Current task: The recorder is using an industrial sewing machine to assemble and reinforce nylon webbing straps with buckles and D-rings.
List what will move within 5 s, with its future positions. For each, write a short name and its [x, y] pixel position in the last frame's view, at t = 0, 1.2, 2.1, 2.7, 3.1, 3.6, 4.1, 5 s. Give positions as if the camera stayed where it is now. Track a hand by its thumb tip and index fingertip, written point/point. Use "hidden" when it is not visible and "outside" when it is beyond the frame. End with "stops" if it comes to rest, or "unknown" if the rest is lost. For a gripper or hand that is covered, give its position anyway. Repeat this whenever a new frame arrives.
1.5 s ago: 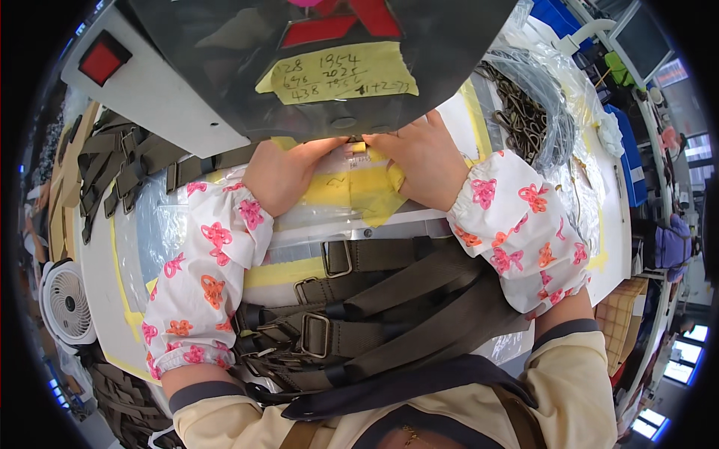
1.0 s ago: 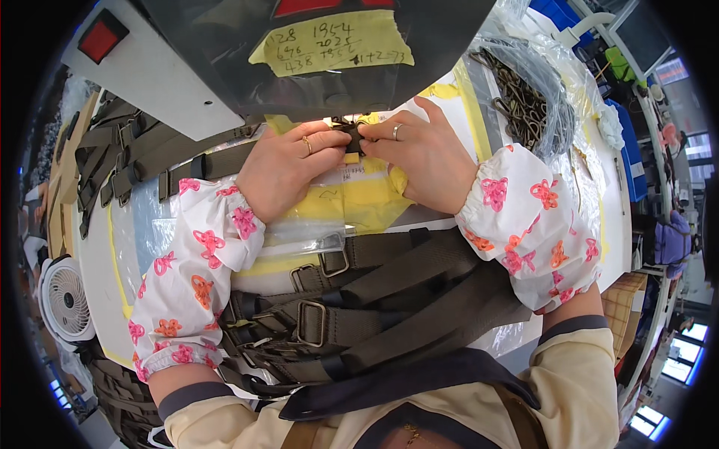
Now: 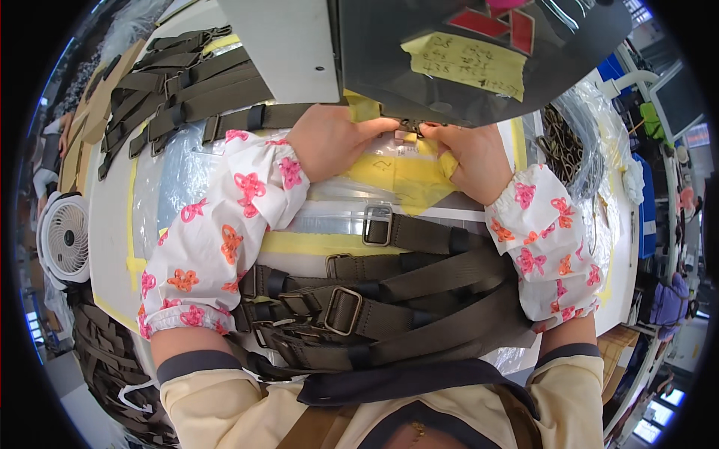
olive webbing strap with snap hook: [286, 116] [253, 105] stops
olive webbing strap with buckle: hidden hidden [348, 181] [313, 165] [306, 161] [297, 175] [317, 176] [316, 182]
metal snap hook: hidden hidden hidden hidden [454, 130] [424, 174] [424, 187] [431, 203]
left hand: [364, 136]/[381, 128] [307, 255]/[310, 225] [303, 167]/[321, 140] [392, 172]/[388, 166] [391, 162]/[382, 157] [395, 167]/[390, 157] [398, 169]/[396, 159] [404, 170]/[405, 147]
right hand: [438, 150]/[424, 132] [405, 244]/[411, 227] [396, 209]/[397, 203] [551, 128]/[559, 128] [465, 144]/[459, 146] [411, 178]/[421, 160] [418, 149]/[418, 173] [418, 152]/[404, 172]

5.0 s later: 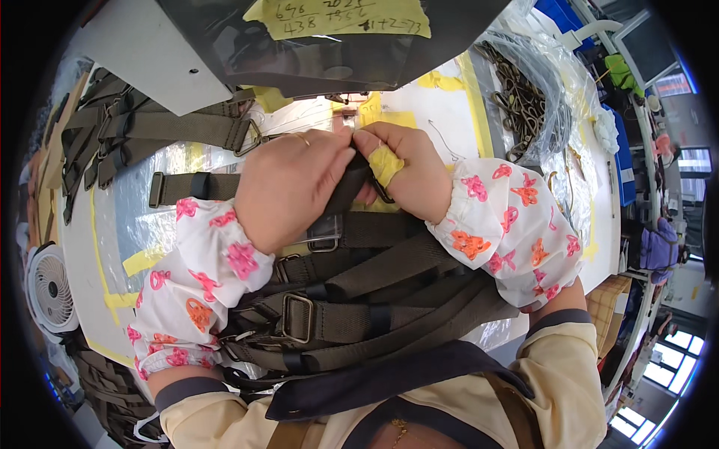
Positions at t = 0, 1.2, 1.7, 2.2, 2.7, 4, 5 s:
olive webbing strap with buckle: [253, 189] [291, 134] [291, 114] [294, 131] [256, 121] [236, 126] [231, 117]
metal snap hook: [380, 186] [411, 181] [393, 135] [392, 121] [367, 116] [366, 118] hidden
left hand: [342, 157]/[340, 132] [343, 167]/[341, 146] [333, 145]/[347, 127] [330, 155]/[348, 129] [323, 166]/[335, 139] [307, 137]/[333, 121] [305, 121]/[322, 107]
right hand: [356, 135]/[346, 159] [394, 112]/[367, 133] [362, 143]/[372, 98] [384, 134]/[376, 104] [384, 144]/[363, 127] [391, 144]/[365, 122] [390, 138]/[367, 111]

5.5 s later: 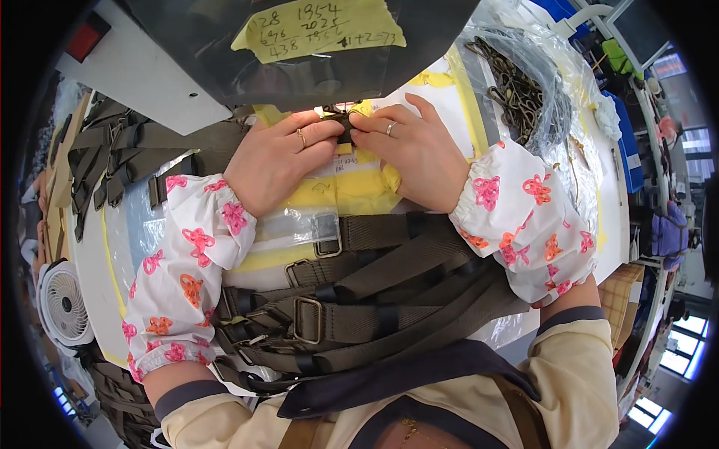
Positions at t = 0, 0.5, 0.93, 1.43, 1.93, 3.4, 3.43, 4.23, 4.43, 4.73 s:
olive webbing strap with buckle: [230, 146] [224, 136] [220, 134] [227, 132] [174, 159] [168, 148] stops
olive webbing strap with buckle: [393, 319] [393, 319] [393, 319] [393, 319] [393, 319] [282, 198] [283, 196] [245, 186] [250, 184] [237, 177]
metal snap hook: hidden hidden hidden [357, 103] hidden [276, 135] stops
metal snap hook: hidden hidden hidden hidden hidden hidden hidden [405, 127] [385, 132] [364, 141]
left hand: [311, 156]/[327, 145] [312, 138]/[326, 127] [305, 125]/[325, 114] [193, 167]/[194, 130] [91, 181]/[101, 148] [299, 216]/[314, 173] [308, 213]/[320, 175] [320, 150]/[317, 152] [324, 151]/[313, 155] [334, 143]/[331, 127]
right hand: [389, 159]/[360, 136] [389, 140]/[354, 123] [383, 133]/[357, 117] [375, 124]/[359, 112] [268, 184]/[256, 172] [345, 204]/[345, 197] [355, 194]/[354, 186] [410, 124]/[427, 115] [371, 148]/[395, 131] [354, 160]/[370, 135]

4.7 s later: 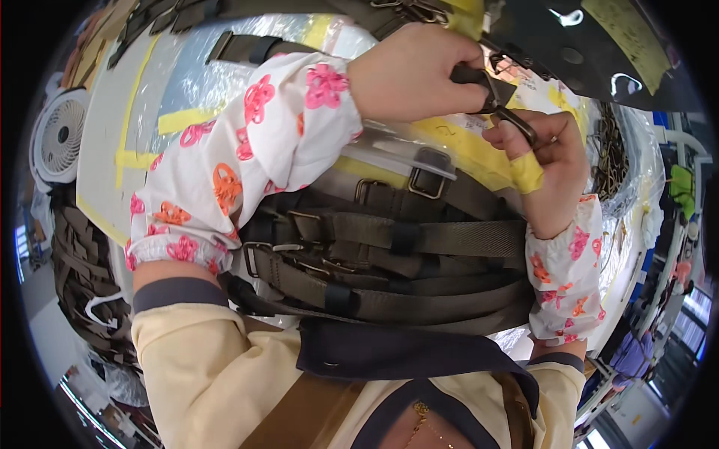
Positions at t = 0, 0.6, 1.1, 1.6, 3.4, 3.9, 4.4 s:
olive webbing strap with buckle: [354, 70] [368, 103] [375, 112] [373, 110] [391, 41] [362, 32] [362, 43]
metal snap hook: [511, 118] [490, 156] [491, 173] [483, 154] [490, 98] hidden hidden
left hand: [480, 100]/[479, 85] [475, 110]/[474, 103] [461, 131]/[481, 110] [475, 111]/[474, 107] [438, 114]/[452, 97] [441, 97]/[469, 94] [443, 96]/[470, 91]
right hand: [497, 127]/[515, 116] [494, 112]/[474, 140] [499, 107]/[471, 124] [497, 108]/[487, 112] [490, 126]/[486, 100] [496, 135]/[488, 108] [493, 130]/[487, 105]

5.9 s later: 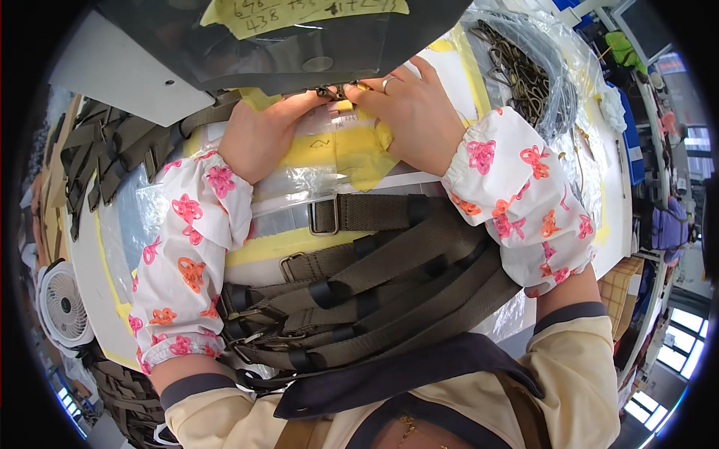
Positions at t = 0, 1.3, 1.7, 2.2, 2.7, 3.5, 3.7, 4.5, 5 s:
olive webbing strap with buckle: [219, 112] [215, 113] [220, 121] [240, 124] [172, 135] [203, 145] [190, 135] [152, 144] [152, 144]
olive webbing strap with buckle: [382, 265] [382, 265] [382, 265] [382, 265] [382, 265] [277, 170] [268, 165] [254, 176] [261, 162]
metal snap hook: hidden hidden [368, 79] [372, 106] [348, 118] [305, 140] [284, 124] [267, 90] [256, 69]
left hand: [300, 110]/[324, 94] [308, 108]/[322, 102] [292, 119]/[307, 98] [176, 160]/[175, 138] [114, 153]/[112, 121] [194, 163]/[196, 125] [213, 131]/[210, 102] [365, 164]/[347, 159] [374, 129]/[361, 132]
right hand: [382, 117]/[356, 95] [391, 115]/[362, 102] [387, 99]/[367, 92] [379, 118]/[371, 106] [270, 158]/[263, 149] [362, 187]/[365, 174] [358, 181]/[358, 170] [476, 65]/[498, 67] [452, 108]/[456, 95]

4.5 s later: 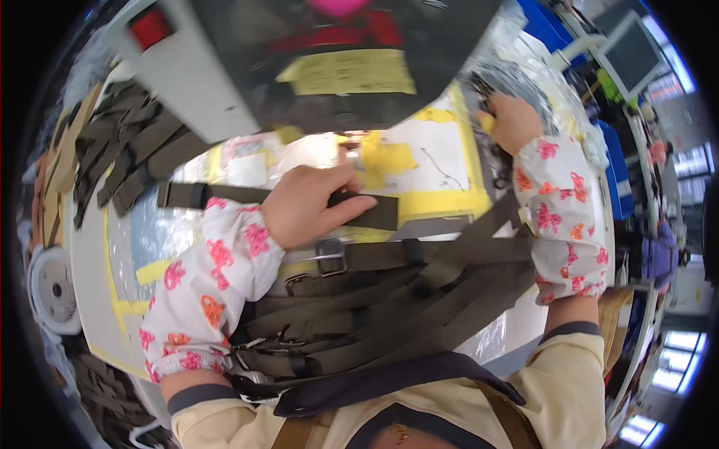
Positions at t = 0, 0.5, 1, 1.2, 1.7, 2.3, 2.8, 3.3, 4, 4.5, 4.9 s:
olive webbing strap with buckle: [270, 200] [274, 187] [282, 179] [272, 187] [275, 208] [288, 220] [285, 219] [303, 167] [303, 146] [281, 153] [271, 151]
metal snap hook: [290, 123] [284, 102] [284, 102] [284, 102] hidden hidden hidden hidden hidden hidden hidden
metal snap hook: hidden [456, 151] [421, 169] [405, 172] [382, 203] [379, 208] [377, 212] [415, 198] [402, 159] [374, 160] [369, 145]
left hand: [370, 201]/[354, 195] [381, 172]/[369, 173] [380, 174]/[368, 173] [376, 178]/[367, 169] [360, 174]/[355, 166] [360, 190]/[366, 162] [359, 178]/[345, 186] [372, 238]/[377, 218] [337, 176]/[355, 158] [344, 186]/[354, 164] [332, 193]/[349, 172]
right hand: [475, 116]/[494, 118] [449, 157]/[454, 146] [403, 179]/[417, 169] [393, 181]/[407, 171] [378, 171]/[369, 192] [374, 165]/[367, 189] [369, 174]/[374, 182] [387, 137]/[369, 154] [369, 174]/[382, 139] [383, 169]/[373, 143] [382, 178]/[368, 160]

